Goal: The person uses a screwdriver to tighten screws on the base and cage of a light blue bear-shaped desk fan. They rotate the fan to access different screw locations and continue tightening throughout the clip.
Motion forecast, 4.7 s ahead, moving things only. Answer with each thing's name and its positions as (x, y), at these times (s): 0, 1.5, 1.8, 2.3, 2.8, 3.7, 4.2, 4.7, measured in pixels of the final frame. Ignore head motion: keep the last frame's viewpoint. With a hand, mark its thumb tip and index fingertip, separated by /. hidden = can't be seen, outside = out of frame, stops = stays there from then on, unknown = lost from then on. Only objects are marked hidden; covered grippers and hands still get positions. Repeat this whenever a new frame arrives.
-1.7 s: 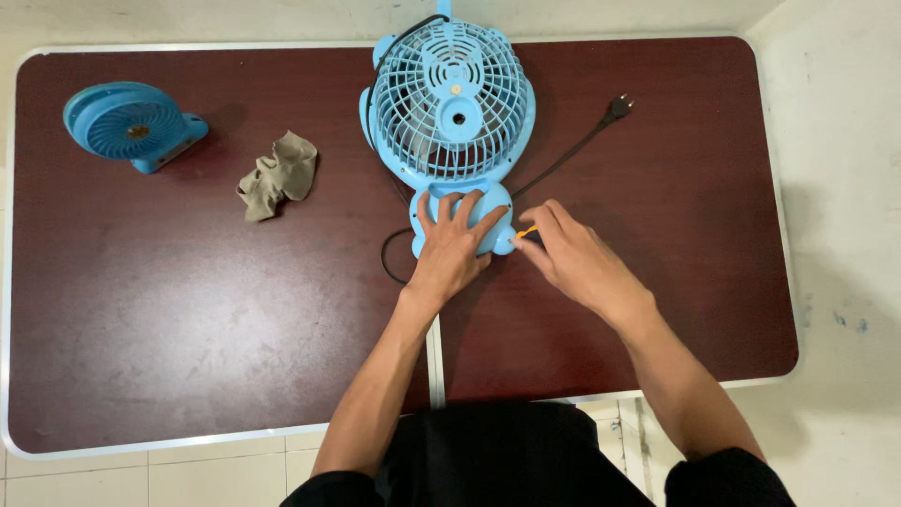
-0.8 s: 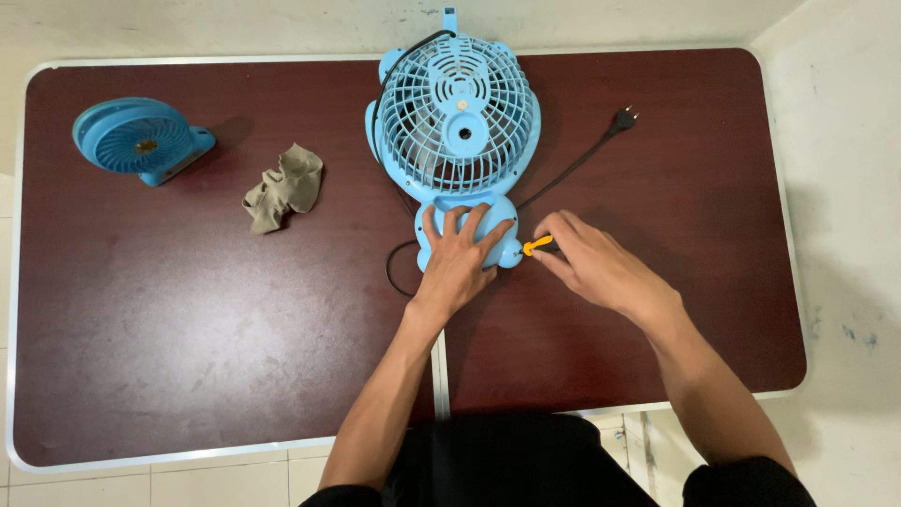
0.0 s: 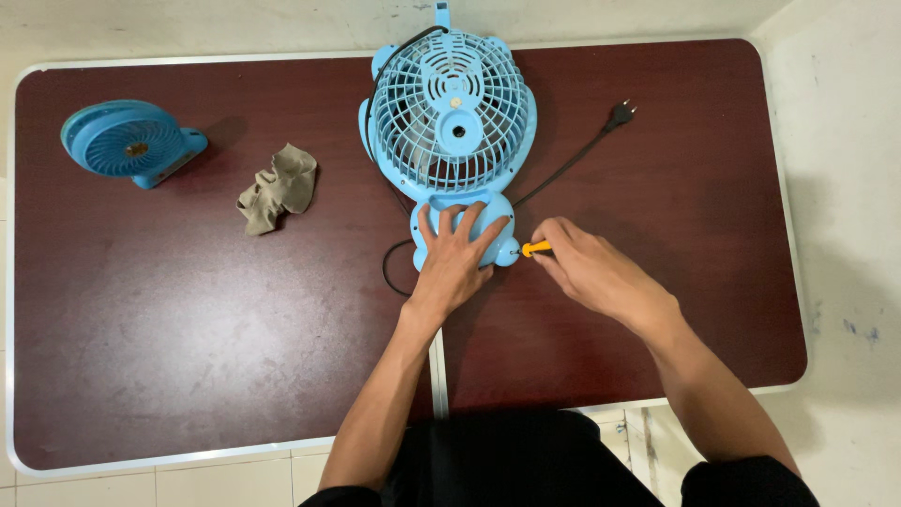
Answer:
right hand: (536, 261)/(543, 240) (532, 262)/(542, 235) (518, 255)/(545, 245) (510, 258)/(522, 228) (535, 265)/(539, 243) (537, 259)/(551, 240) (531, 259)/(555, 245) (525, 257)/(553, 247)

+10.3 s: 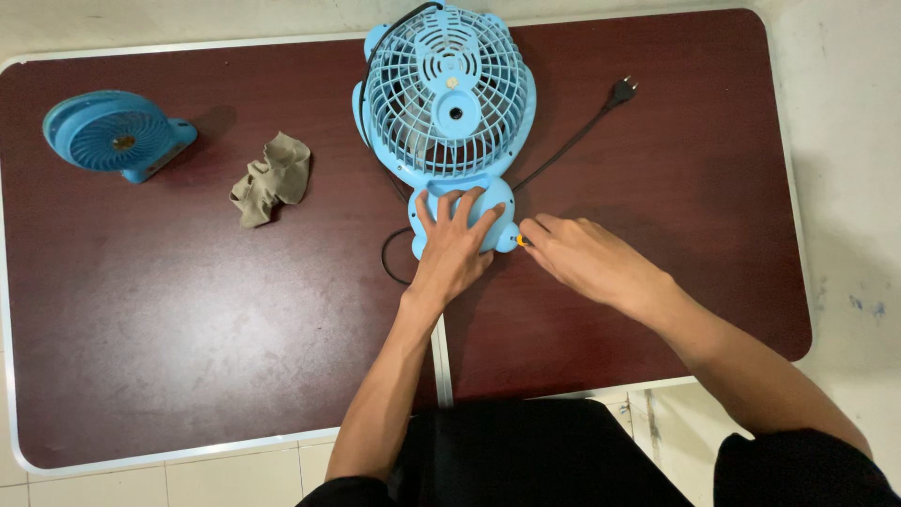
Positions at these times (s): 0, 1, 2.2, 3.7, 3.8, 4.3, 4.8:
right hand: (529, 253)/(537, 239) (533, 255)/(537, 233) (544, 249)/(545, 235) (529, 252)/(550, 237) (533, 253)/(553, 238) (531, 249)/(555, 239) (530, 255)/(546, 236)

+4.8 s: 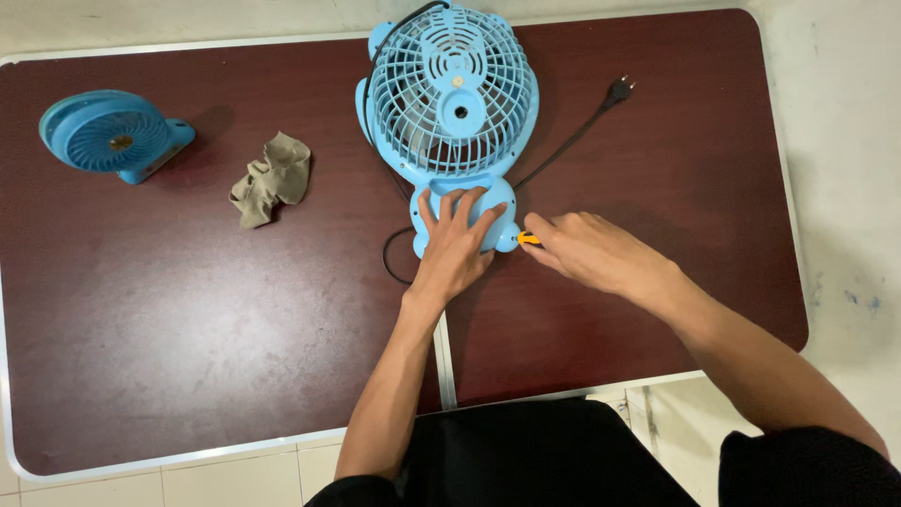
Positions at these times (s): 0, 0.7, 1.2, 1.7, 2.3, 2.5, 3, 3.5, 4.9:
light blue bear-shaped desk fan: (458, 127) (457, 126) (456, 127) (457, 128) (458, 128) (457, 130) (458, 127) (460, 130) (518, 142)
yellow and black screwdriver: (529, 238) (531, 235) (527, 240) (529, 240) (529, 242) (535, 239) (553, 141) (502, 94) (528, 250)
left hand: (490, 256)/(505, 206) (488, 257)/(504, 207) (488, 260)/(504, 208) (486, 260)/(504, 208) (488, 260)/(507, 209) (487, 260)/(505, 208) (515, 247)/(497, 198) (524, 245)/(489, 189) (483, 240)/(491, 217)
right hand: (529, 254)/(545, 234) (529, 245)/(552, 235) (530, 258)/(547, 243) (531, 254)/(539, 238) (530, 255)/(538, 236) (531, 250)/(536, 232) (548, 156)/(546, 135) (496, 102)/(499, 88) (524, 259)/(526, 243)

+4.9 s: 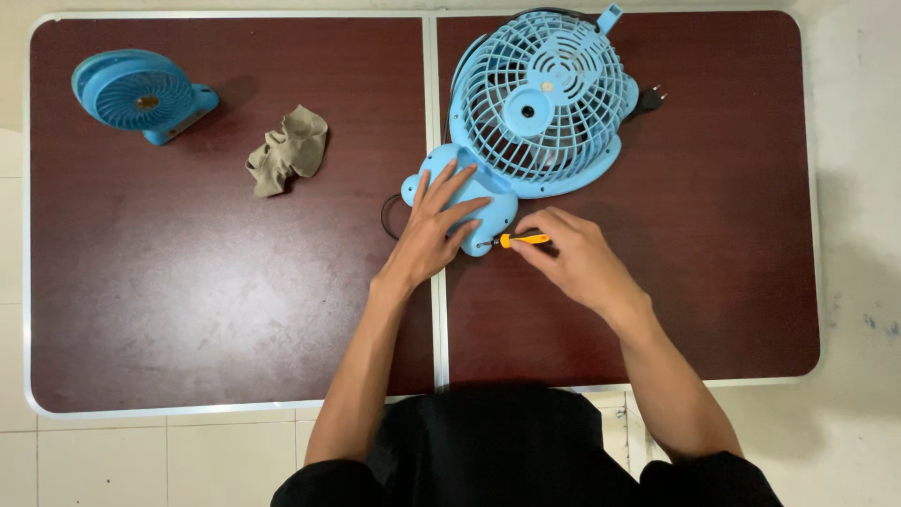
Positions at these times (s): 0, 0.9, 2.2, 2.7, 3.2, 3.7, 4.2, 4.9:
yellow and black screwdriver: (521, 239) (489, 246) (487, 248) (484, 248) (520, 233) (544, 225) (544, 227) (533, 227)
left hand: (479, 225)/(489, 202) (485, 263)/(495, 188) (477, 268)/(492, 193) (473, 269)/(494, 193) (483, 272)/(494, 193) (497, 243)/(500, 194) stops
right hand: (515, 249)/(519, 233) (499, 256)/(491, 234) (521, 265)/(498, 244) (491, 263)/(500, 248) (513, 245)/(516, 223) (537, 227)/(540, 212) (532, 235)/(544, 223) (523, 237)/(533, 218)

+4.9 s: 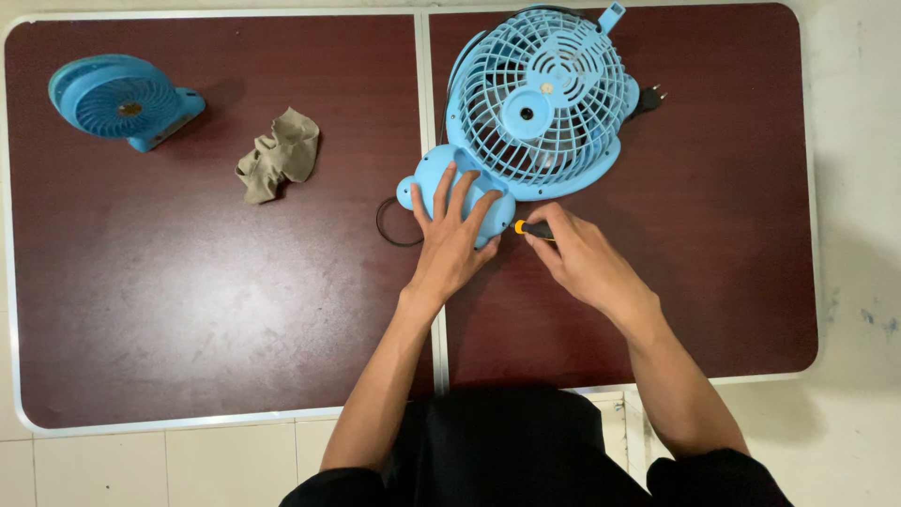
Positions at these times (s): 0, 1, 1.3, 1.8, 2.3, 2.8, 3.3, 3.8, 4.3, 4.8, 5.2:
right hand: (525, 240)/(534, 220) (523, 237)/(542, 225) (520, 236)/(534, 220) (522, 239)/(534, 217) (527, 243)/(539, 206) (526, 243)/(536, 226) (529, 240)/(548, 234) (527, 238)/(545, 230) (525, 244)/(538, 225) stops

